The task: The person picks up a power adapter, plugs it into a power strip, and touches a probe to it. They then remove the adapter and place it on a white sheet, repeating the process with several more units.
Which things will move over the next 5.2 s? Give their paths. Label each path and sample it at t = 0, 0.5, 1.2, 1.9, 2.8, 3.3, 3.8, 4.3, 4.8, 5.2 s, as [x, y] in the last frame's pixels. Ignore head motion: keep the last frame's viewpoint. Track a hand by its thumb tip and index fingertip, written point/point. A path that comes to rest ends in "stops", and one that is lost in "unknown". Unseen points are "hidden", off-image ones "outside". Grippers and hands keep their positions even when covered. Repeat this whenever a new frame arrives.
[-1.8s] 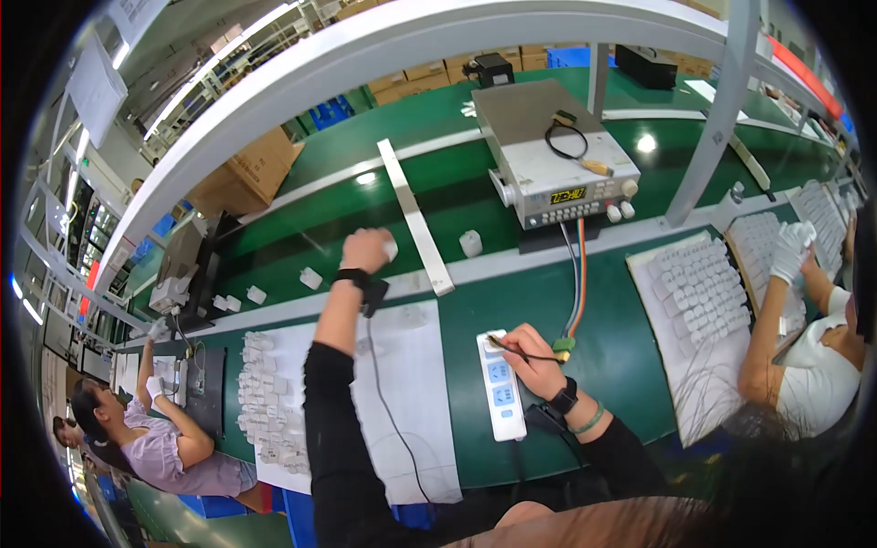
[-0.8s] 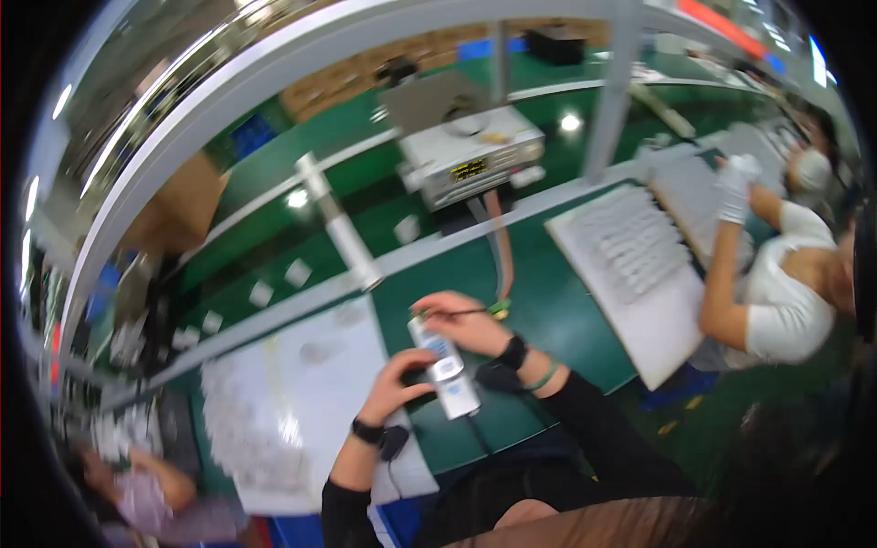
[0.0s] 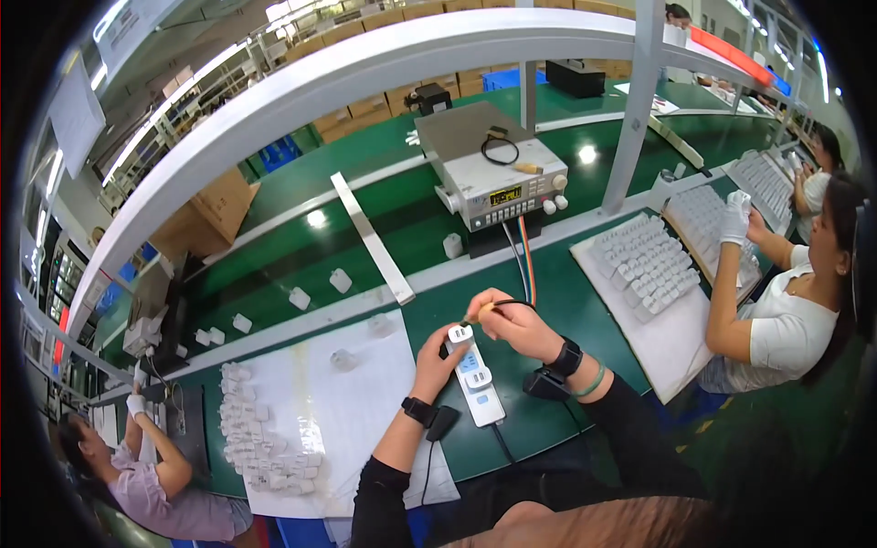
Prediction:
black cable probe with yellow USB tip: [480, 311] [488, 365] [486, 371] [490, 367] [475, 349] [476, 362] [500, 319] [461, 327] [465, 331] [442, 328]
white USB power adapter: [459, 334] [460, 330] [431, 249] [456, 242] stops
white USB power adapter: [477, 378] [477, 378] [477, 378] [477, 378] [478, 378] [479, 378] [476, 371] [421, 334] [426, 242] [454, 240]
white USB power adapter: [340, 281] [340, 281] [340, 281] [383, 235] [460, 332] stops
white USB power adapter: [299, 299] [299, 299] [299, 299] [299, 299] [299, 299] [299, 299] [299, 299] [299, 299] [299, 299] [352, 269]
left hand: [465, 344]/[456, 324] [464, 345]/[457, 322] [428, 254]/[421, 240] [377, 265]/[372, 247] [453, 347]/[449, 325] [461, 386]/[458, 358] [486, 390]/[485, 364] [447, 357]/[441, 330] [419, 266]/[415, 245] [346, 276]/[344, 273]
right hand: [481, 311]/[472, 312] [491, 371]/[484, 367] [490, 386]/[473, 372] [499, 372]/[481, 361] [482, 352]/[470, 350] [476, 376]/[470, 362] [504, 324]/[493, 324] [464, 329]/[463, 327] [461, 343]/[456, 335] [451, 341]/[448, 334]

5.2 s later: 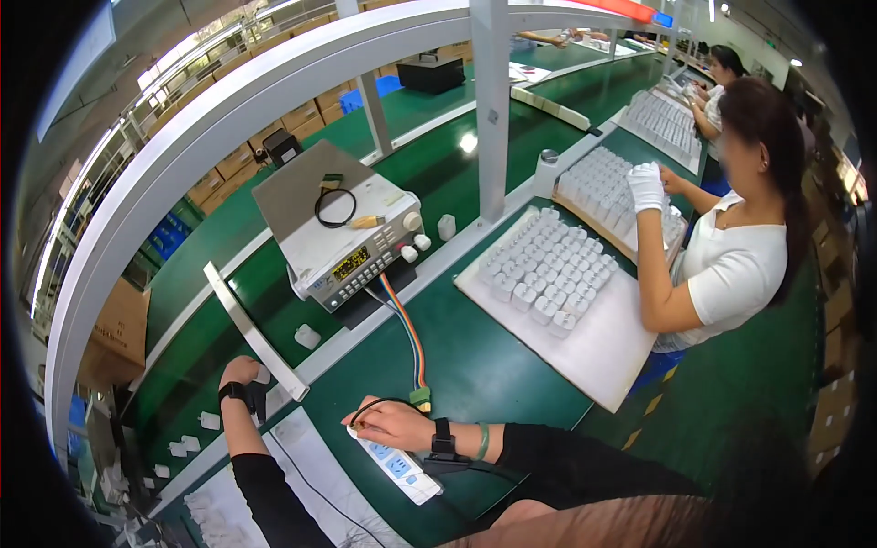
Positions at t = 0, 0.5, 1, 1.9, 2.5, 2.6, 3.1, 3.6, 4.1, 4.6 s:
black cable probe with yellow USB tip: [356, 418] [381, 396] [373, 404] [377, 396] [434, 415] [434, 406] [415, 429] [411, 448] [413, 453] [409, 446]
white USB power adapter: [355, 430] [355, 430] [355, 430] [360, 428] [349, 460] [346, 471] [331, 476] [272, 374] [280, 379] [280, 379]
white USB power adapter: [260, 373] [242, 391] [362, 468] [401, 463] stops
white USB power adapter: [210, 421] [210, 421] [210, 421] [210, 421] [210, 421] [210, 421] [210, 421] [210, 421] [240, 384] [312, 430]
left hand: [266, 369]/[265, 364] [254, 395]/[236, 372] [391, 456]/[369, 436] [392, 413]/[376, 395] [402, 407]/[387, 388] [398, 409]/[383, 388] [395, 409]/[382, 388] [320, 326]/[310, 305] [256, 380]/[256, 374] [340, 411]/[324, 388]
right hand: [369, 429]/[364, 421] [379, 416]/[378, 412] [381, 415]/[370, 402] [381, 409]/[379, 405] [434, 421]/[430, 419] [440, 415]/[435, 411] [421, 435]/[417, 431] [418, 461]/[400, 451] [420, 467]/[401, 457] [417, 464]/[395, 450]

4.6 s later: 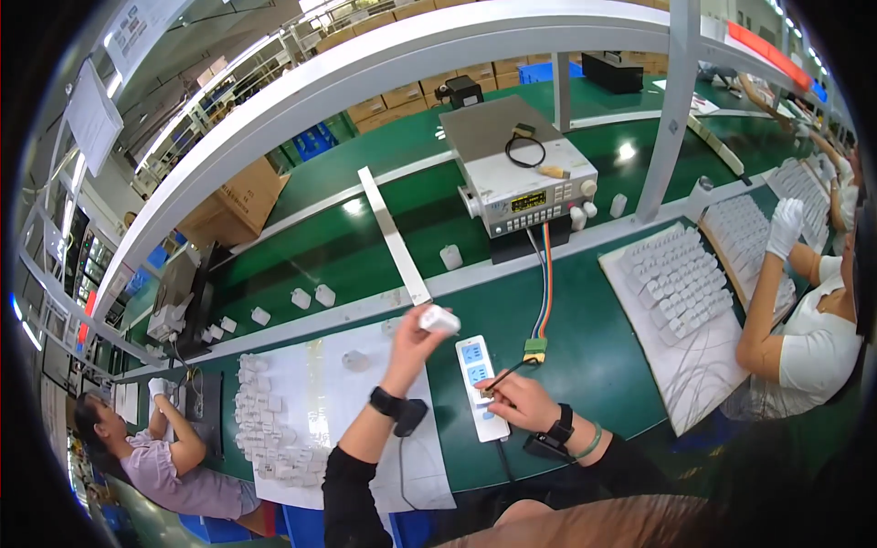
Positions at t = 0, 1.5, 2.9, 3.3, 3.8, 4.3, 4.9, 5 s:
black cable probe with yellow USB tip: [492, 386] [493, 389] [488, 341] [480, 344] [479, 336] [479, 338] [504, 330] [501, 369]
white USB power adapter: [482, 393] [477, 398] [442, 246] [460, 255] stops
white USB power adapter: [440, 321] [468, 348] stops
white USB power adapter: [325, 295] [325, 295] [325, 295] [372, 276] [472, 385] [483, 396] stops
left hand: [442, 331]/[436, 306] [478, 403]/[477, 372] [456, 251]/[443, 242] [368, 281]/[366, 269] [481, 402]/[475, 376] [469, 373]/[464, 343] [481, 361]/[480, 336] [479, 363]/[478, 336]
right hand: [490, 407]/[478, 386] [493, 398]/[485, 387] [486, 351]/[480, 342] [478, 351]/[473, 344] [478, 347]/[476, 343] [478, 346]/[475, 339] [500, 331]/[491, 329] [501, 368]/[492, 367]

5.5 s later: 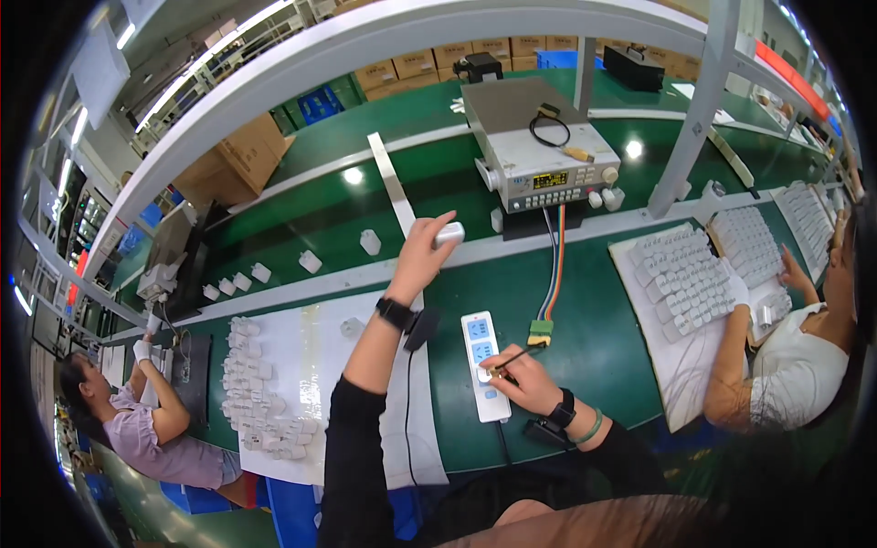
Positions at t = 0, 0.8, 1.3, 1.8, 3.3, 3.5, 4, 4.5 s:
black cable probe with yellow USB tip: [497, 369] [489, 374] [494, 367] [492, 369] [480, 322] [481, 324] [486, 315] [477, 320]
white USB power adapter: [449, 234] [483, 227] [483, 227] [483, 227] hidden hidden hidden hidden
white USB power adapter: [488, 373] [488, 373] [488, 373] [488, 373] [459, 219] [483, 220] stops
white USB power adapter: [370, 242] [373, 238] [473, 311] [476, 324] stops
white USB power adapter: [310, 260] [310, 260] [310, 260] [310, 260] [310, 260] [376, 200] [447, 282] [500, 371]
left hand: [452, 239]/[446, 207] [373, 238]/[374, 231] [472, 329]/[471, 300] [474, 338]/[473, 307] [459, 238]/[455, 220] [384, 224]/[381, 214] [421, 313]/[414, 283] [479, 388]/[479, 361]
right hand: [492, 379]/[487, 367] [487, 390]/[478, 370] [492, 383]/[481, 364] [489, 380]/[479, 366] [484, 327]/[476, 319] [487, 327]/[476, 320] [491, 323]/[482, 316] [482, 326]/[475, 316]

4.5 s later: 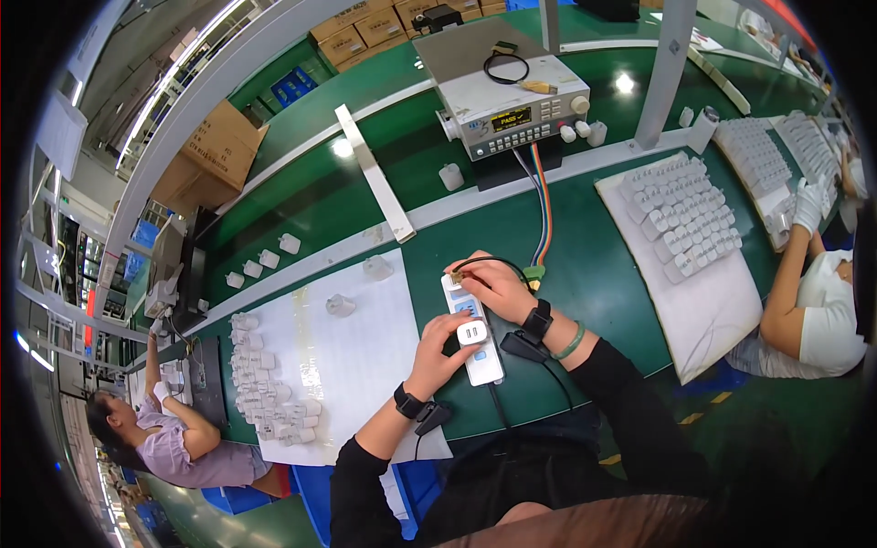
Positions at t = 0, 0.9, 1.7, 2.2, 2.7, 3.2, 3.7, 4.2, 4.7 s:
black cable probe with yellow USB tip: [459, 275] [486, 303] [481, 331] [482, 344] [478, 327] [477, 327] [485, 271] [468, 267] [471, 273]
white USB power adapter: [452, 284] [448, 278] [394, 188] [412, 172] stops
white USB power adapter: [471, 333] [459, 336] [459, 336] [459, 336] [459, 336] [459, 336] [470, 333] [389, 273] [426, 181]
white USB power adapter: [289, 242] [289, 242] [289, 242] [292, 230] [438, 257] [451, 281] stops
left hand: [472, 347]/[468, 318] [467, 293]/[460, 267] [424, 194]/[417, 179] [316, 229]/[310, 234] [453, 273]/[444, 244] [459, 301]/[449, 271] [487, 346]/[489, 317] [430, 289]/[417, 254] [435, 193]/[426, 171]
right hand: [464, 282]/[457, 272] [488, 308]/[480, 304] [480, 343]/[472, 328] [475, 356]/[467, 338] [475, 342]/[468, 324] [476, 340]/[469, 323] [487, 274]/[479, 270] [467, 275]/[465, 271] [469, 291]/[463, 271]

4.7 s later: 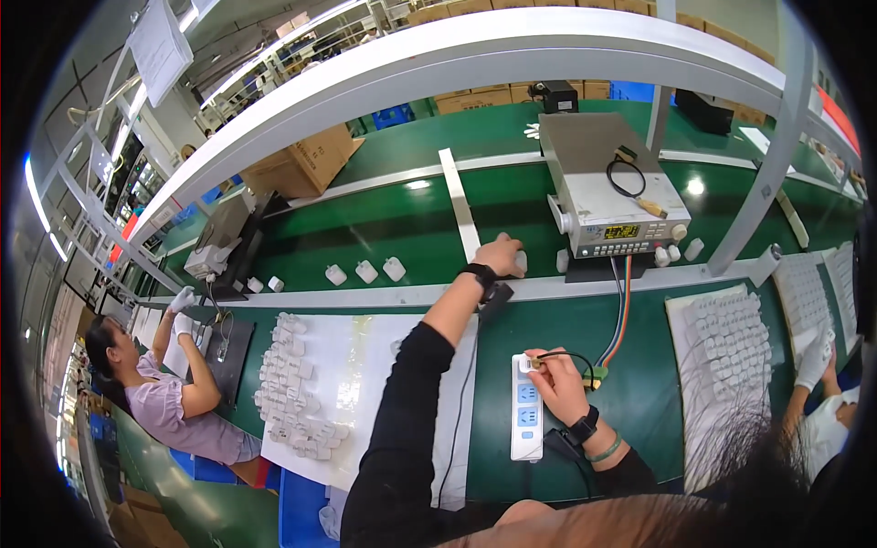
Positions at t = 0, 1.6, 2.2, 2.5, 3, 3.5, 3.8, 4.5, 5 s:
black cable probe with yellow USB tip: [539, 360] [533, 355] [587, 334] [547, 409] [535, 411] [531, 421] [532, 417] [533, 408] [535, 406]
white USB power adapter: [518, 260] [558, 267] [558, 267] [558, 267] [558, 267] hidden hidden hidden hidden
white USB power adapter: [525, 364] [525, 364] [531, 362] [530, 364] [516, 269] [547, 273] stops
white USB power adapter: [393, 269] [532, 416] stops
white USB power adapter: [366, 271] [366, 271] [366, 271] [366, 271] [366, 271] [404, 270] [423, 269] [526, 361] [527, 363]
left hand: [518, 270]/[515, 246] [519, 415]/[521, 389] [524, 375]/[527, 349] [525, 378]/[530, 352] [511, 269]/[510, 242] [458, 245]/[454, 239] [411, 269]/[409, 265] [522, 369]/[516, 346] [523, 421]/[530, 395]
right hand: [531, 376]/[532, 356] [532, 371]/[532, 361] [598, 338]/[585, 328] [548, 412]/[541, 406] [537, 419]/[531, 408] [534, 429]/[527, 414] [533, 426]/[523, 411] [534, 419]/[527, 403] [533, 415]/[529, 404]

